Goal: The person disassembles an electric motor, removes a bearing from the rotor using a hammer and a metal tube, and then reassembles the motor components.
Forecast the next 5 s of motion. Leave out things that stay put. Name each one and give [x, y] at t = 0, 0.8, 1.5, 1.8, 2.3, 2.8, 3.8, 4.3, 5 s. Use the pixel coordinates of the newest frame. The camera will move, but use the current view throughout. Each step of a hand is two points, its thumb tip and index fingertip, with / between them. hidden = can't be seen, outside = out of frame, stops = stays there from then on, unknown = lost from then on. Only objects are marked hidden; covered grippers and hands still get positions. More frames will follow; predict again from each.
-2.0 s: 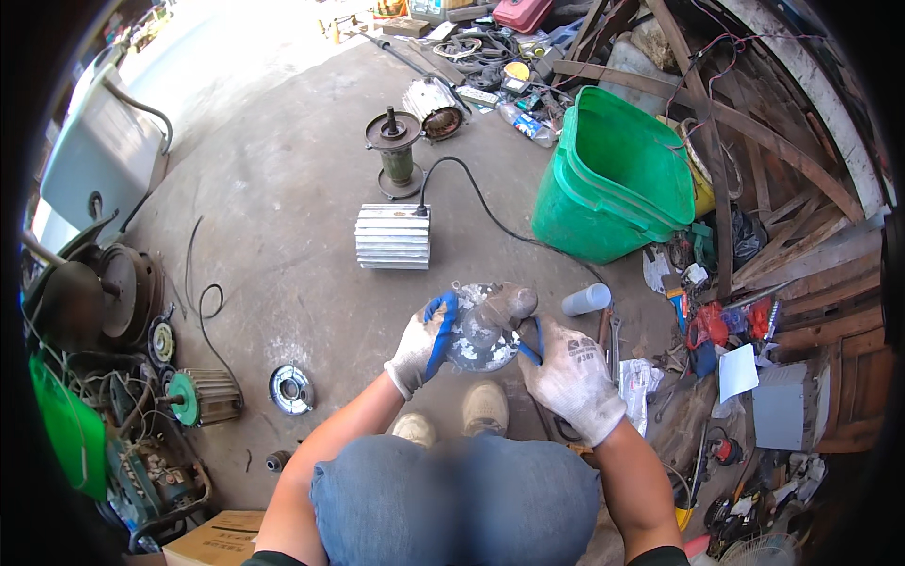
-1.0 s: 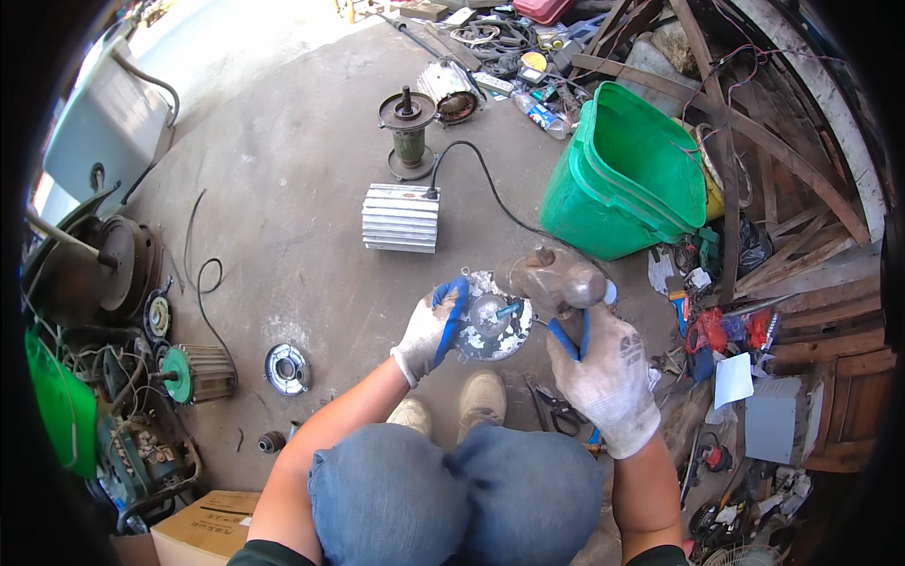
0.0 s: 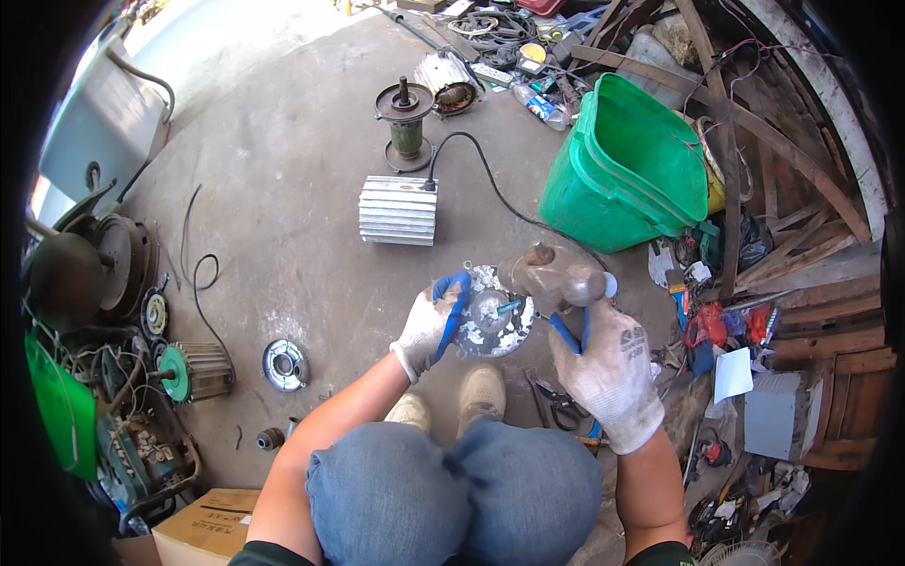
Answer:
ball-peen hammer: [560, 286] [505, 312] [537, 295] [542, 297] [599, 272] [595, 272] [555, 324] [540, 510] hidden
motor rotor with shaft and end cap: [489, 311] [492, 307] [492, 306] [493, 306] [492, 306] [497, 306] [480, 304] [394, 312] [368, 332]
left hand: [465, 280]/[470, 292] [470, 279]/[475, 287] [475, 277]/[477, 285] [469, 272]/[475, 288] [473, 276]/[475, 279] [476, 277]/[478, 284] [459, 276]/[464, 280] [335, 289]/[354, 285] [315, 297]/[333, 309]
right hand: [561, 327]/[576, 303] [529, 347]/[542, 321] [550, 333]/[567, 308] [549, 342]/[560, 308] [574, 317]/[584, 283] [579, 318]/[591, 287] [555, 364]/[565, 341] [534, 526]/[546, 510] [550, 430]/[552, 427]

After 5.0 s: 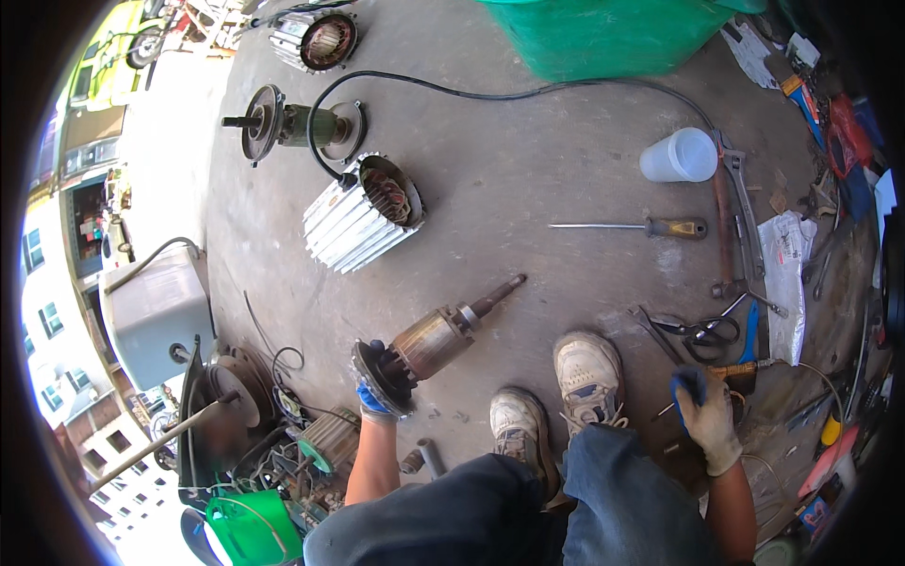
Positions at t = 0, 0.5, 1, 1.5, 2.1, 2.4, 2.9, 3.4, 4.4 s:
motor rotor with shaft and end cap: [430, 344] [474, 364] [523, 336] [505, 334] [496, 331] [499, 328] [509, 327] [488, 327] [493, 327]
left hand: [357, 349]/[380, 347] [437, 399]/[429, 370] [492, 362]/[492, 344] [511, 382]/[469, 315] [481, 382]/[451, 313] [343, 267]/[339, 249] [332, 236]/[341, 232] [479, 372]/[472, 360] [494, 390]/[488, 348]
right hand: [679, 387]/[683, 377] [488, 318]/[476, 322] [500, 353]/[510, 305] [477, 374]/[470, 321] [493, 391]/[488, 304] [501, 385]/[497, 299] [533, 370]/[544, 290] [541, 318]/[555, 279] [551, 301]/[562, 280]

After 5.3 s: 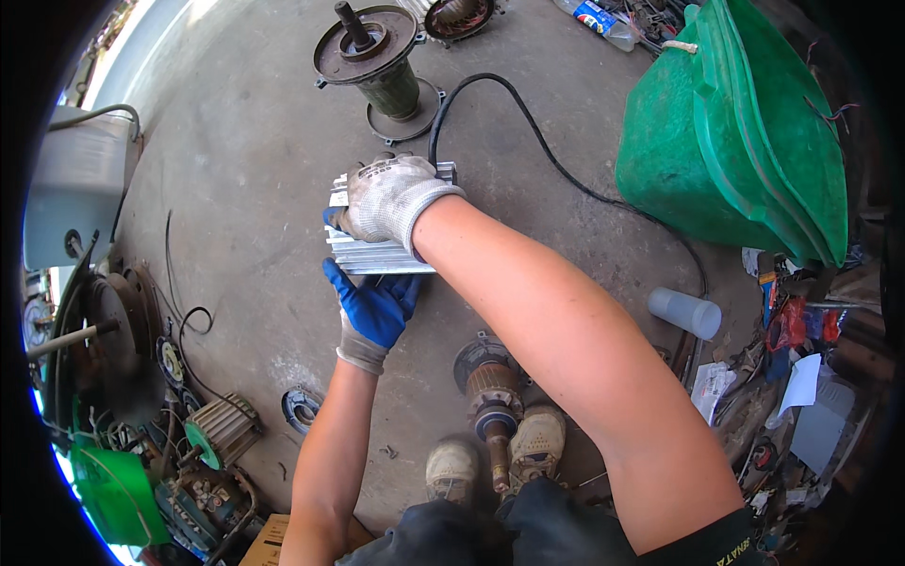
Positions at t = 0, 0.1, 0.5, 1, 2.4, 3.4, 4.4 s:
finned silver stator housing with black cord: [392, 224] [393, 223] [405, 235] [531, 283] [588, 501] [499, 291] [431, 273]
left hand: [324, 262]/[386, 245] [328, 257]/[391, 236] [346, 263]/[390, 234] [517, 406]/[450, 281] outside/[528, 500] [437, 317]/[455, 276] [376, 245]/[428, 235]
right hand: [340, 215]/[364, 198] [338, 212]/[364, 193] [344, 211]/[400, 178] [674, 263]/[625, 208] [749, 492]/[705, 467] [463, 216]/[511, 218] [586, 126]/[562, 136]

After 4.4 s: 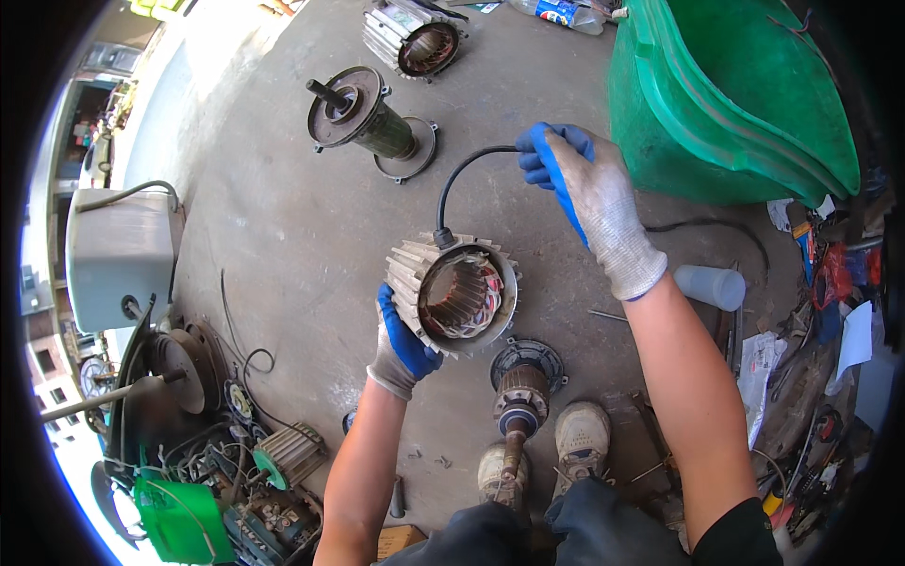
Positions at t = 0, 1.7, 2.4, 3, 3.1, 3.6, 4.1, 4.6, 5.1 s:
finned silver stator housing with black cord: [451, 293] [467, 300] [585, 507] [530, 470] [525, 462] [535, 442] [536, 435] [530, 426] [528, 419]
left hand: [396, 277]/[442, 260] [408, 291]/[469, 269] outside/[422, 546] [516, 534]/[485, 467] [516, 528]/[491, 464] [517, 504]/[456, 450] [503, 494]/[465, 434] [500, 487]/[462, 416] [498, 477]/[472, 410]
right hand: [538, 131]/[525, 145] [414, 256]/[448, 244] [726, 529]/[725, 415] [639, 436]/[608, 440] [627, 428]/[601, 431] [587, 424]/[602, 425] [577, 429]/[599, 424] [606, 413]/[595, 418] [591, 410]/[589, 410]

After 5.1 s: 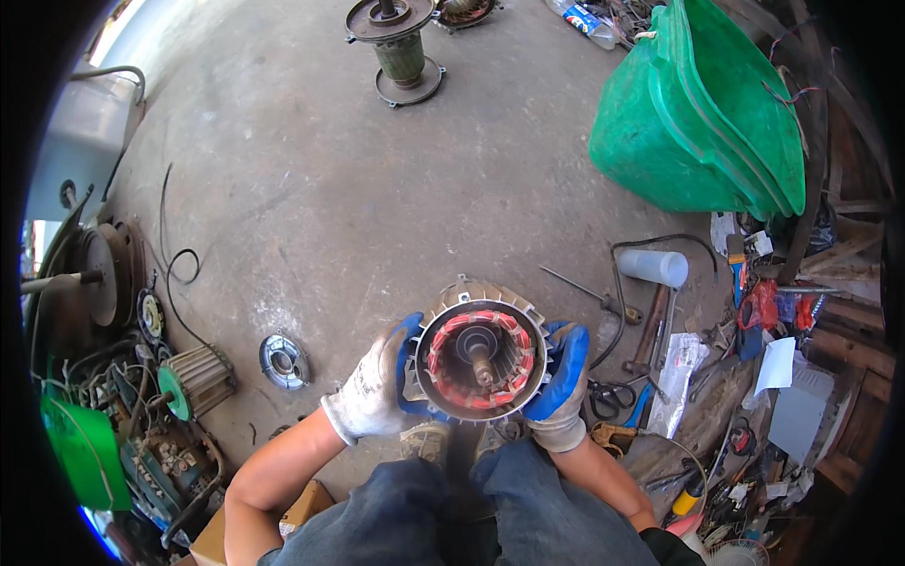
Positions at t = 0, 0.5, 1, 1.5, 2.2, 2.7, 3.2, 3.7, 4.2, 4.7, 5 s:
motor rotor with shaft and end cap: [478, 352] [478, 352] [478, 352] [478, 352] [429, 317] [393, 291] [368, 281] stops
finned silver stator housing with black cord: [479, 351] [477, 344] [479, 339] [480, 337] [476, 321] [429, 285] [385, 275] stops
left hand: [440, 413]/[426, 329] [440, 404]/[424, 316] [439, 400]/[428, 321] [441, 397]/[433, 316] [472, 352]/[474, 326] [328, 263]/[350, 266] [327, 279]/[344, 265] [349, 433]/[338, 413] [349, 435]/[337, 417] [354, 428]/[351, 406] [353, 420]/[349, 403]
right hand: [548, 344]/[542, 349] [518, 353]/[546, 319] [522, 355]/[531, 344] [523, 359]/[532, 345] [507, 337]/[521, 320] [597, 302]/[575, 299] [465, 298]/[467, 269] [487, 336]/[486, 319] [470, 357]/[474, 341] [471, 362]/[475, 347] [463, 364]/[466, 349]

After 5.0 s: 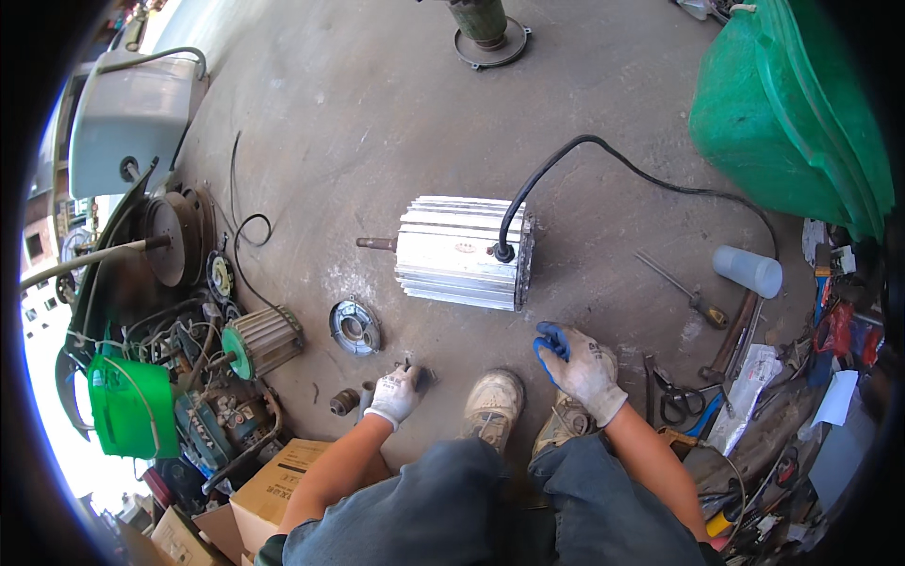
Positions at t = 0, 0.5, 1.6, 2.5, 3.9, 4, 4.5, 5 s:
small dark bolt: [412, 368] [520, 358] [533, 364] [568, 248] [532, 227] stops
left hand: [419, 390]/[418, 372] [499, 379]/[507, 350] [510, 384]/[520, 357] [497, 285]/[516, 207] [513, 272]/[520, 213] stops
right hand: [540, 349]/[545, 333] [525, 372]/[524, 368] [544, 381]/[542, 360] [553, 246]/[546, 235] [539, 249]/[542, 231] [539, 250]/[543, 231] [539, 241]/[546, 235] [532, 227]/[536, 244]

